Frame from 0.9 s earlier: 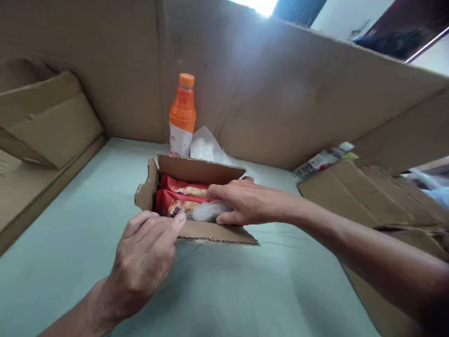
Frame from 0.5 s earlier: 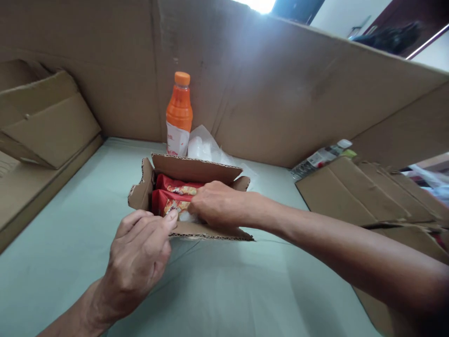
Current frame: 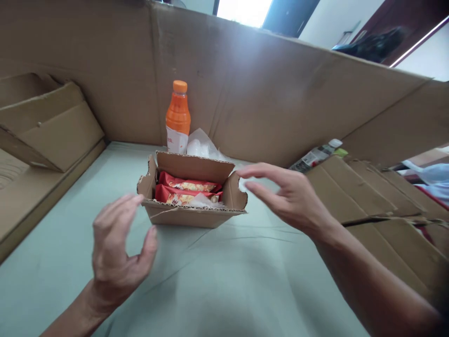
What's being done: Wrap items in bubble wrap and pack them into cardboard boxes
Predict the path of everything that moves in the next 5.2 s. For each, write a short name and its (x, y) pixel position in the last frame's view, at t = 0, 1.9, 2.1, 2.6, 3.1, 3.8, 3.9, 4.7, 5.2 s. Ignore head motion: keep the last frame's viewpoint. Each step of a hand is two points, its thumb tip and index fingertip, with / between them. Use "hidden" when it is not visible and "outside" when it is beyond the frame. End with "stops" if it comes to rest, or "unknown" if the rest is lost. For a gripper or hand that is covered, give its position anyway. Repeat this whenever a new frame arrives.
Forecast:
cardboard box with red snack packets: (191, 195) outside outside outside (48, 184) stops
cardboard box with white and blue snack bags: (400, 257) (400, 257) (400, 257) (400, 257) (400, 257) (396, 277) (394, 281) (229, 258) (209, 202)
left hand: (154, 225)/(142, 198) outside unknown
right hand: (248, 182)/(239, 179) (114, 241)/(106, 215) (125, 242)/(116, 224) (124, 240)/(115, 225) (136, 274)/(135, 260) (407, 271)/(433, 289) (405, 278)/(415, 282) (306, 306)/(296, 282) (238, 236)/(234, 221)

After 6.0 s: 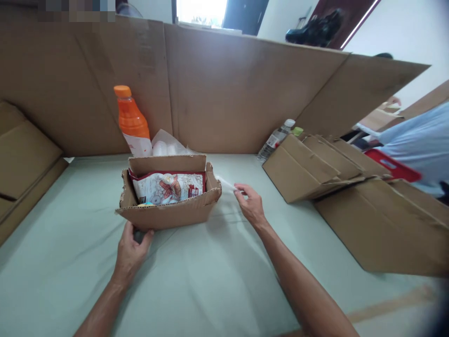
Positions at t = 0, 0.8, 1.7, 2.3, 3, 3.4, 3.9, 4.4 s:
bubble wrap piece: (227, 184) (221, 237) (221, 262) (220, 259) (215, 270) (209, 281) (210, 307) (198, 169)
left hand: (151, 228)/(143, 221) (184, 296)/(188, 277) (210, 302)/(217, 281) (213, 295)/(213, 265) (202, 287)/(200, 263) (204, 309)/(193, 277) (207, 317)/(207, 306) (142, 221)/(116, 195)
right hand: (235, 192)/(231, 190) (228, 249)/(230, 243) (233, 297)/(227, 285) (233, 296)/(223, 290) (229, 303)/(221, 290) (226, 299)/(219, 290) (218, 315)/(217, 308) (206, 172)/(206, 173)

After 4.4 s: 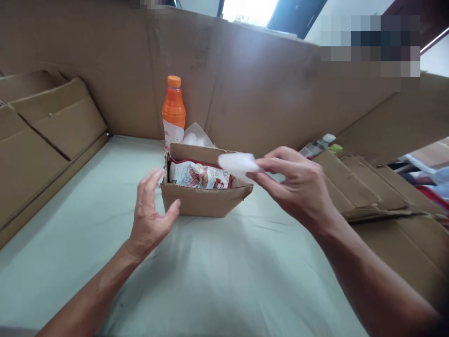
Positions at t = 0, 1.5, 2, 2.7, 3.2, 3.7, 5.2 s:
cardboard box with white and blue snack bags: (202, 183) (203, 194) (107, 148) (91, 126) (100, 136) stops
cardboard box with white carton: (340, 183) (340, 183) (340, 183) (340, 183) (340, 183) (340, 183) (251, 240)
bubble wrap piece: (237, 165) (203, 201) hidden hidden hidden hidden hidden
left hand: (177, 200)/(165, 171) (171, 232)/(161, 207) (121, 195)/(102, 175) (120, 173)/(103, 158) (113, 174)/(103, 165) (145, 198)/(143, 189) (202, 262)/(195, 233)
right hand: (250, 168)/(249, 169) (226, 213)/(226, 211) unknown

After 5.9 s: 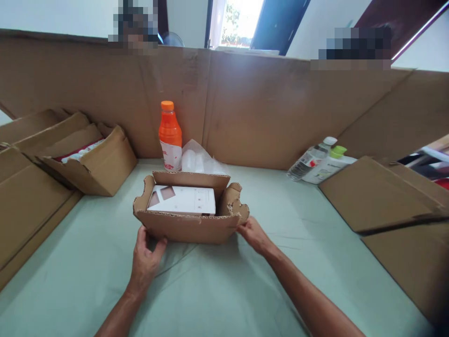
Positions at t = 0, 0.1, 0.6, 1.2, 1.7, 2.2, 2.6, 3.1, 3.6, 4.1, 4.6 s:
cardboard box with white carton: (191, 209) (191, 208) (193, 212) (182, 207) (184, 199) (186, 202) stops
bubble wrap piece: (196, 162) (196, 162) (200, 152) (250, 217) (250, 217) (248, 218) (252, 244) (250, 245) (251, 274) (244, 294) outside
left hand: (164, 234)/(155, 226) (163, 235)/(155, 227) (163, 237)/(155, 224) (158, 239)/(152, 234) (164, 233)/(152, 215) (161, 233)/(148, 215) (160, 232)/(149, 213) (161, 233)/(147, 214) (198, 312)/(201, 280) (227, 307)/(224, 271) outside/(230, 318)
right hand: (227, 220)/(221, 220) (224, 196)/(219, 194) (210, 149)/(211, 147) (255, 255)/(248, 249) (217, 239)/(214, 217) (262, 241)/(254, 221) (250, 259)/(246, 231) (267, 279)/(248, 241) (252, 301)/(238, 289) outside outside

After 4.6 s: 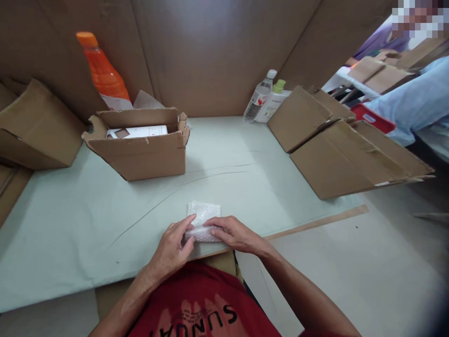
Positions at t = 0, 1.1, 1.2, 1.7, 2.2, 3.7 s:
cardboard box with white carton: (140, 144) (140, 144) (140, 144) (140, 144) (140, 144) (62, 193)
bubble wrap piece: (204, 222) (198, 221) (194, 214) (184, 121) (175, 128) (92, 155)
left hand: (190, 236)/(196, 216) (188, 218)/(189, 204) (180, 210)/(182, 199) (144, 188)/(148, 183) (141, 187)/(146, 184) (59, 234)/(39, 231)
right hand: (212, 230)/(202, 228) (208, 222)/(205, 203) (205, 210)/(202, 200) (187, 116)/(183, 115) (172, 133)/(168, 126) (110, 175)/(109, 169)

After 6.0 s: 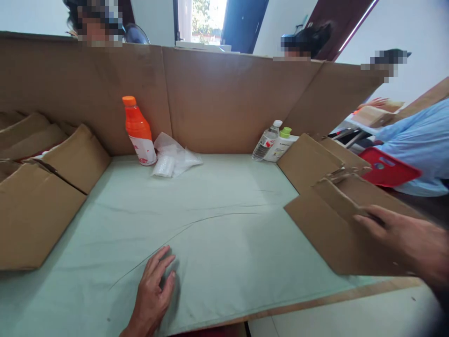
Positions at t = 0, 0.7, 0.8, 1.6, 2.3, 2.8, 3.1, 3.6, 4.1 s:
cardboard box with purple tissue packs: hidden (195, 232) (196, 230) (162, 181) (155, 182) stops
bubble wrap piece: (166, 166) (166, 166) (166, 166) (189, 178) (216, 192) (219, 198) (223, 204) (212, 234) (194, 235)
left hand: (169, 270)/(174, 258) (157, 264)/(151, 243) (161, 261)/(155, 241) (146, 215)/(139, 211) (141, 214)/(135, 212) (140, 210)/(129, 198) (134, 212)/(121, 200) (169, 263)/(165, 238) (155, 259)/(145, 238)

